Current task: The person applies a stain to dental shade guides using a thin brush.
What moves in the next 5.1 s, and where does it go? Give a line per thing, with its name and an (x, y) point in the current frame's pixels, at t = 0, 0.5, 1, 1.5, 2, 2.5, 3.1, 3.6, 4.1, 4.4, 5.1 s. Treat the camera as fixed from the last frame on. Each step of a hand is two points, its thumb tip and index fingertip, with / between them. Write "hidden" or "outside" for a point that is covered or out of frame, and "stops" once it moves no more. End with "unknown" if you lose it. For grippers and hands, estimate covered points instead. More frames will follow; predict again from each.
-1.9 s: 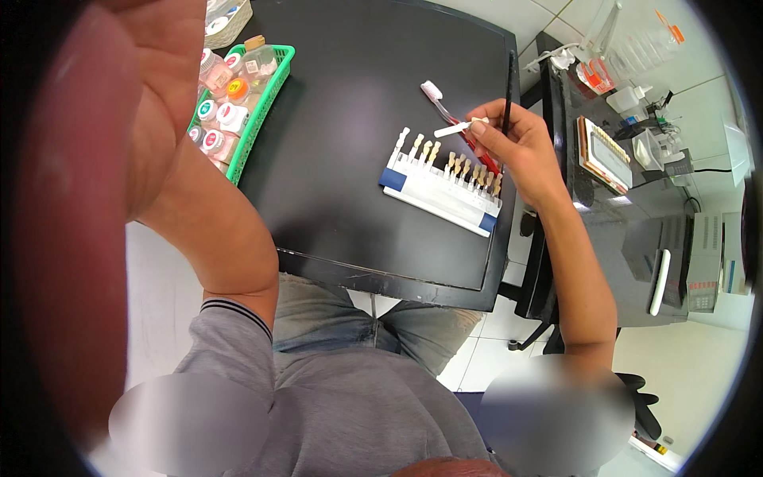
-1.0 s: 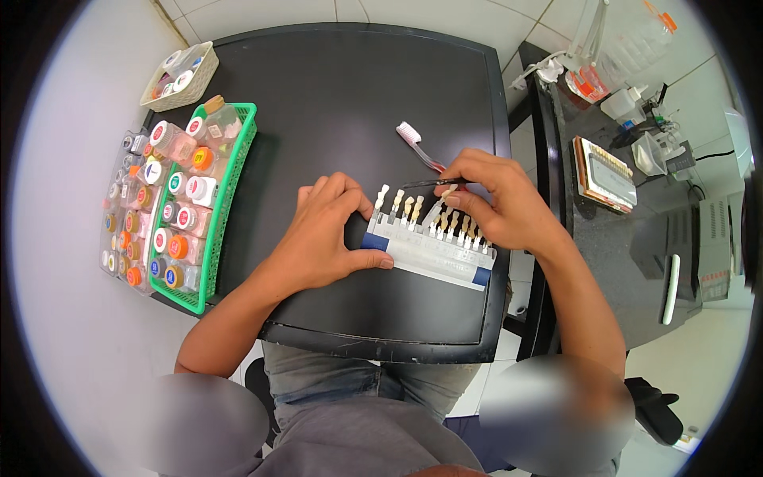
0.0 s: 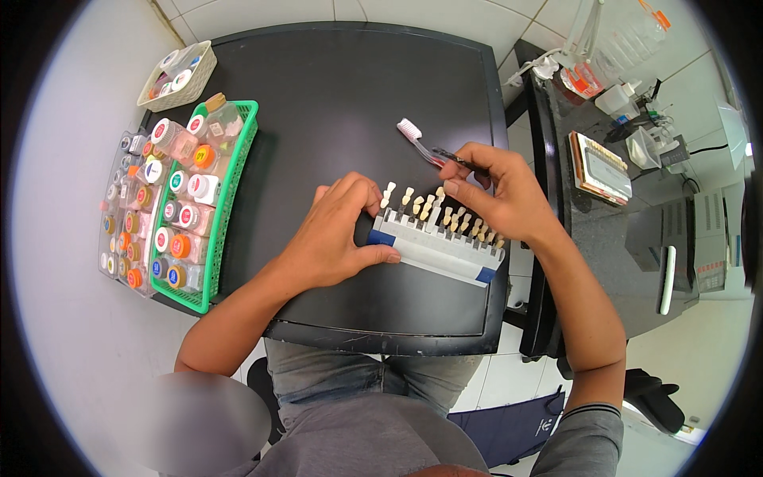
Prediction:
thin black paintbrush: (463, 162) (466, 163) (458, 186) (452, 189) (448, 199) (462, 172) (451, 177) (448, 177) (445, 178) (452, 185) (450, 192)
right hand: (447, 186)/(446, 179) (452, 187)/(450, 182) (463, 189)/(442, 182) (457, 195)/(441, 187) (463, 196)/(440, 192) (451, 186)/(453, 171) (442, 191)/(454, 178) (439, 194)/(454, 179) (439, 196)/(452, 181) (441, 202)/(450, 190) (452, 215)/(454, 200)

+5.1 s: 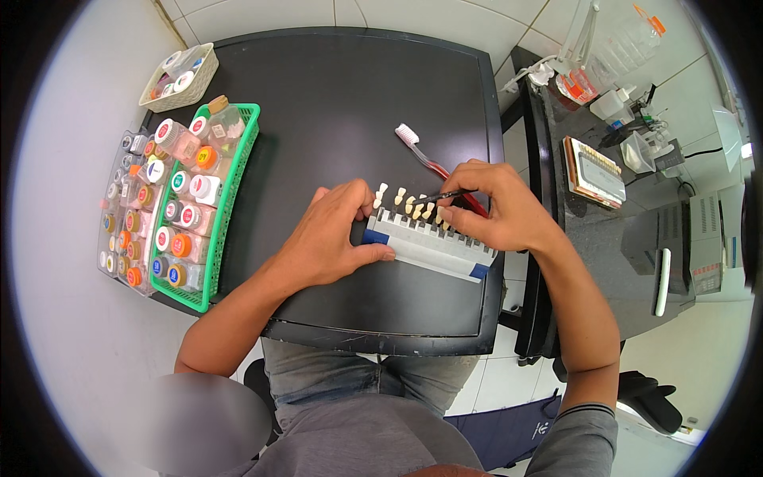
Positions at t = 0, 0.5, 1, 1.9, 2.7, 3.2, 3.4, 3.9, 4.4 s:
thin black paintbrush: (446, 196) (450, 191) (478, 144) (446, 203) (509, 189) (477, 212) (498, 195) (510, 179) (503, 181)
tooth shade tab: (439, 219) (438, 217) (452, 180) (412, 228) (413, 213) (419, 209) (434, 200) (430, 193) (429, 194)
left hand: (391, 260)/(366, 215) (389, 258)/(364, 212) (379, 244)/(358, 205) (404, 245)/(406, 224) (404, 240)/(396, 221) (404, 238)/(394, 212) (346, 168)/(335, 143) unknown
right hand: (447, 217)/(449, 204) (441, 211)/(444, 204) (465, 163)/(464, 170) (427, 219)/(431, 204) (464, 175)/(453, 161) (423, 213)/(421, 196) (440, 186)/(436, 183) (446, 174)/(441, 169) (446, 175)/(440, 171)

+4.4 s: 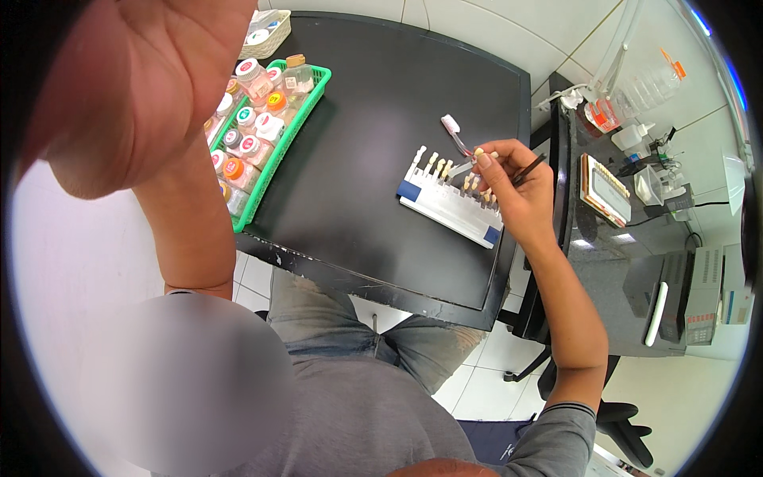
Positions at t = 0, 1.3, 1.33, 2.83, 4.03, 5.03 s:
thin black paintbrush: (526, 171) (520, 169) (520, 169) (529, 188) (517, 195) (516, 195)
tooth shade tab: (466, 166) (463, 168) (462, 167) (435, 176) hidden (437, 180)
right hand: (481, 156)/(476, 154) (477, 159)/(472, 156) (476, 159)/(472, 158) (494, 182)/(487, 166) (481, 185)/(478, 176) (482, 186)/(478, 174)

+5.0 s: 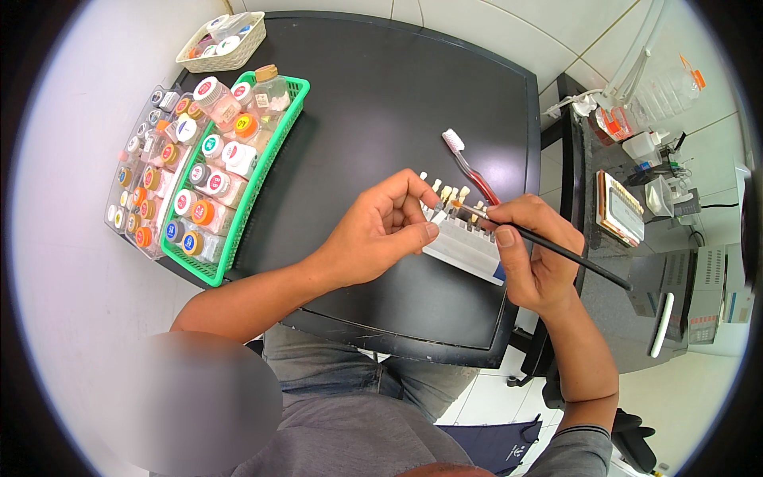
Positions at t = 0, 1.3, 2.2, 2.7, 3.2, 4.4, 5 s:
thin black paintbrush: (536, 240) (522, 252) (537, 246) (527, 256) (544, 239) (555, 241) (571, 196)
tooth shade tab: (441, 215) (437, 219) (449, 222) (441, 224) (446, 219) (448, 220) (459, 225)
left hand: (434, 232)/(433, 209) (436, 238)/(443, 213) (436, 244)/(443, 219) (436, 239)/(442, 214) (432, 238)/(442, 217) (432, 238)/(441, 216) (415, 236)/(453, 221)
right hand: (496, 228)/(492, 215) (476, 237)/(476, 224) (492, 226)/(494, 218) (490, 234)/(487, 227) (502, 220)/(499, 215) (512, 218)/(511, 213) (518, 198)/(511, 207)

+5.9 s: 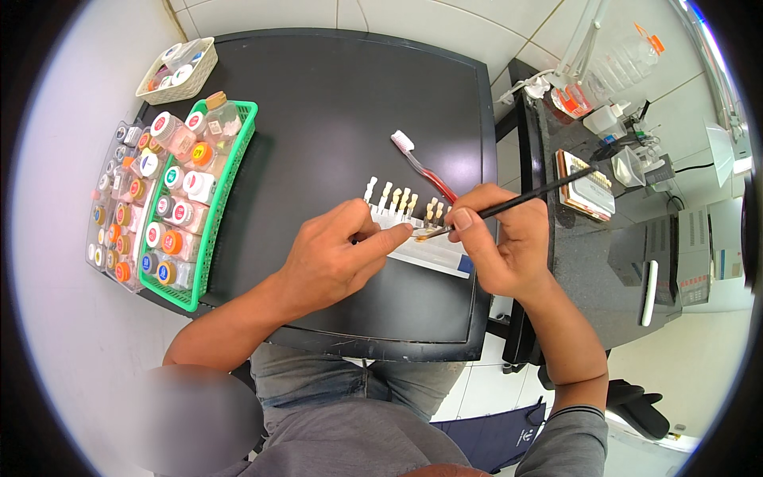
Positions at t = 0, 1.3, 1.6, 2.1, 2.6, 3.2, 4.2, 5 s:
thin black paintbrush: (507, 205) (519, 228) (524, 229) (501, 246) (488, 240) (502, 228) (494, 253) (508, 230)
tooth shade tab: (417, 231) (397, 221) (398, 222) (396, 224) (399, 225) stops
left hand: (377, 247)/(410, 229) (377, 233)/(394, 218) (380, 232)/(396, 219) (383, 235)/(394, 220) (393, 240)/(397, 219) stops
right hand: (461, 210)/(456, 217) (464, 213)/(465, 210) (459, 212)/(460, 208) (440, 227)/(442, 221) (439, 224)/(439, 219) (446, 218)/(446, 211) (434, 229)/(434, 222) (443, 216)/(444, 210)

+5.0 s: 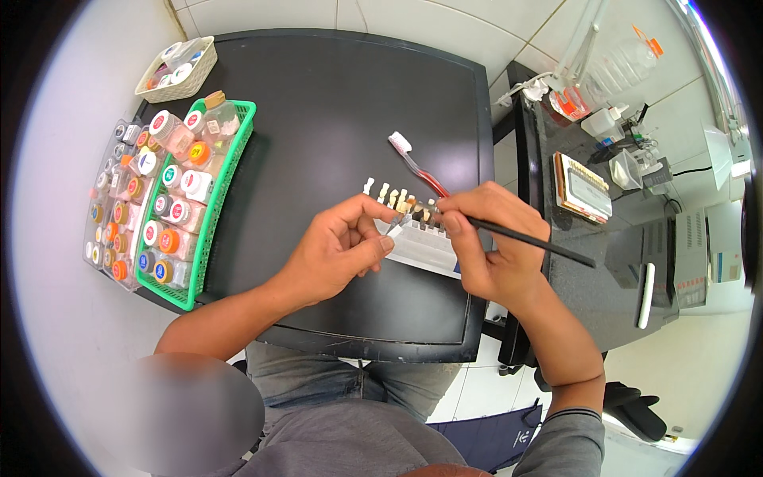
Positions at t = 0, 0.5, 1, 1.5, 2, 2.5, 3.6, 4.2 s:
thin black paintbrush: (503, 231) (512, 228) (496, 228) (489, 234) (502, 223) (519, 216) (450, 226) (536, 176)
tooth shade tab: (399, 223) (397, 221) (398, 222) (397, 223) (398, 222) (397, 218) (407, 222) (331, 158)
left hand: (389, 243)/(393, 224) (387, 241)/(392, 220) (387, 242)/(393, 221) (387, 242)/(391, 223) (386, 242)/(393, 223) (386, 237)/(394, 215) (376, 235)/(396, 215) (320, 172)/(321, 158)
right hand: (438, 217)/(439, 211) (453, 213)/(455, 210) (444, 212)/(444, 211) (438, 219)/(437, 212) (450, 211)/(449, 209) (466, 192)/(463, 176) (407, 253)/(415, 203) (496, 147)/(494, 139)

